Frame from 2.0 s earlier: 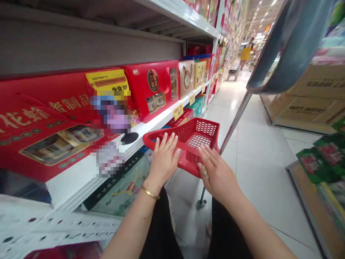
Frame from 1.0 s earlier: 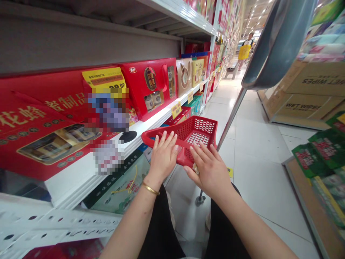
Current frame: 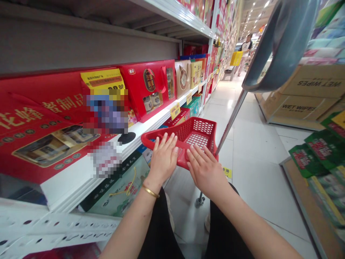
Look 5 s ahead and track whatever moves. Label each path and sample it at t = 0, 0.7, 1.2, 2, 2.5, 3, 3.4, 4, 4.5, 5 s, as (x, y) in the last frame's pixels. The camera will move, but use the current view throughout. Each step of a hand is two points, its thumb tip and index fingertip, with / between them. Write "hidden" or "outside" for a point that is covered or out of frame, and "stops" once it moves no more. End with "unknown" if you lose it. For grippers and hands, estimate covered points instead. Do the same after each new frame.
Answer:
right hand: (189, 164)/(187, 151) (198, 164)/(195, 151) (192, 166)/(189, 153) (195, 167)/(187, 147) (197, 168)/(188, 156) (197, 175)/(192, 158) (202, 168)/(194, 151) (204, 166)/(196, 150) (200, 167)/(192, 152) (195, 168)/(189, 157)

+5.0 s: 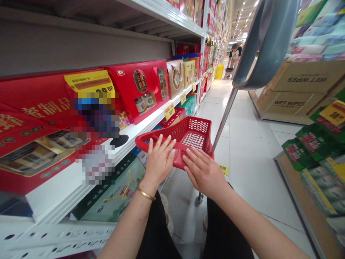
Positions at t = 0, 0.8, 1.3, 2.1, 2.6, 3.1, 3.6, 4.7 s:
small red shopping cart with grey pole handle: (184, 141) (185, 145) (195, 148) (207, 155) (204, 155) (201, 154) (201, 154) (199, 152)
left hand: (174, 150)/(177, 141) (167, 156)/(172, 147) (171, 144)/(174, 137) (168, 146)/(172, 138) (171, 155)/(174, 144) (174, 159)/(177, 145) (172, 154)/(171, 142) (175, 156)/(177, 143)
right hand: (188, 169)/(182, 158) (186, 182)/(175, 174) (176, 187)/(166, 180) (203, 170)/(197, 160) (205, 167)/(198, 159) (205, 164)/(199, 156) (209, 160)/(202, 155) (216, 155)/(209, 152)

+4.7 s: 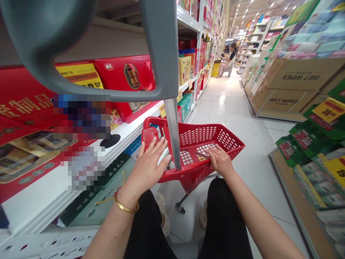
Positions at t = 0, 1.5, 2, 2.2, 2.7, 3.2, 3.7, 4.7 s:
small red shopping cart with grey pole handle: (194, 151) (195, 147) (197, 143) (197, 144) (196, 145) (195, 149) (193, 151) (193, 147)
left hand: (169, 156)/(171, 142) (162, 148)/(164, 138) (168, 150)/(170, 139) (167, 152)/(170, 144) (167, 155)/(170, 148) (158, 172)/(160, 151) (197, 165)/(192, 153) (192, 161)/(189, 151)
right hand: (211, 154)/(205, 151) (193, 156)/(186, 150) (196, 155)/(190, 148) (198, 155)/(192, 150) (190, 157)/(184, 152) (207, 154)/(203, 152) (201, 166)/(197, 161) (207, 161)/(204, 153)

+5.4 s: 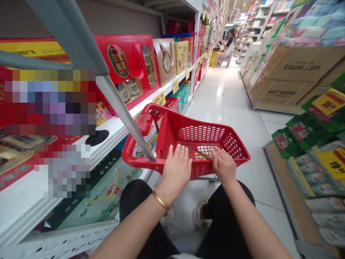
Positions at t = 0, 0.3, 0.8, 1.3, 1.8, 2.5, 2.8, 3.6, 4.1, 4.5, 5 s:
small red shopping cart with grey pole handle: (190, 143) (188, 143) (189, 142) (188, 142) (186, 142) (187, 140) (186, 143) (185, 147) (186, 151) (186, 154) (189, 154)
left hand: (191, 159)/(188, 149) (189, 158)/(186, 149) (188, 156)/(187, 149) (190, 157)/(190, 149) (195, 152)/(192, 146) (196, 149)/(192, 143) (197, 152)/(192, 148) (198, 159)/(190, 153) (199, 163)/(189, 159) (198, 165)/(188, 161) (198, 163)/(189, 162)
right hand: (213, 156)/(209, 150) (214, 157)/(210, 153) (209, 157)/(205, 151) (226, 156)/(222, 151) (215, 159)/(212, 151) (216, 157)/(212, 153) (208, 155)/(207, 154) (215, 162)/(211, 156) (216, 163)/(211, 159) (203, 166)/(199, 163) (211, 165)/(209, 163)

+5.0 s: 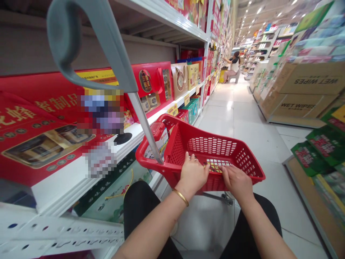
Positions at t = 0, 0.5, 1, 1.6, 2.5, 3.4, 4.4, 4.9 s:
small red shopping cart with grey pole handle: (201, 158) (198, 155) (196, 153) (196, 153) (194, 154) (199, 156) (200, 152) (198, 152)
left hand: (210, 166)/(201, 165) (206, 164)/(197, 164) (207, 163)/(199, 164) (206, 165)/(199, 165) (206, 166)/(200, 165) (210, 170)/(204, 168) (201, 162)/(197, 163) (199, 162)/(196, 163)
right hand: (223, 169)/(221, 167) (211, 168)/(209, 167) (226, 167)/(224, 167) (239, 172)/(234, 168) (230, 175)/(227, 168) (236, 176)/(232, 171) (217, 174)/(215, 168) (225, 175)/(222, 170)

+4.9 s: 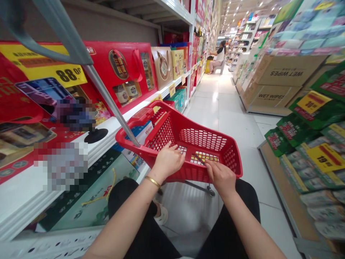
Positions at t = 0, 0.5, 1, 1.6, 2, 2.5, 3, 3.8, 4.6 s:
small red shopping cart with grey pole handle: (183, 145) (187, 147) (188, 149) (189, 148) (188, 148) (189, 149) (190, 144) (188, 144) (186, 145)
left hand: (185, 155)/(182, 156) (182, 154)/(182, 155) (183, 153)/(182, 154) (196, 168)/(202, 159) (195, 170)/(203, 161) (186, 169)/(198, 162) (190, 165)/(195, 154) (194, 170)/(195, 158) (190, 171)/(192, 159)
right hand: (209, 165)/(207, 160) (222, 175)/(220, 168) (210, 186)/(208, 177) (211, 195)/(207, 185) (219, 197)/(212, 187) (205, 202)/(199, 193) (190, 196)/(190, 180) (202, 183)/(199, 170) (199, 184)/(195, 173)

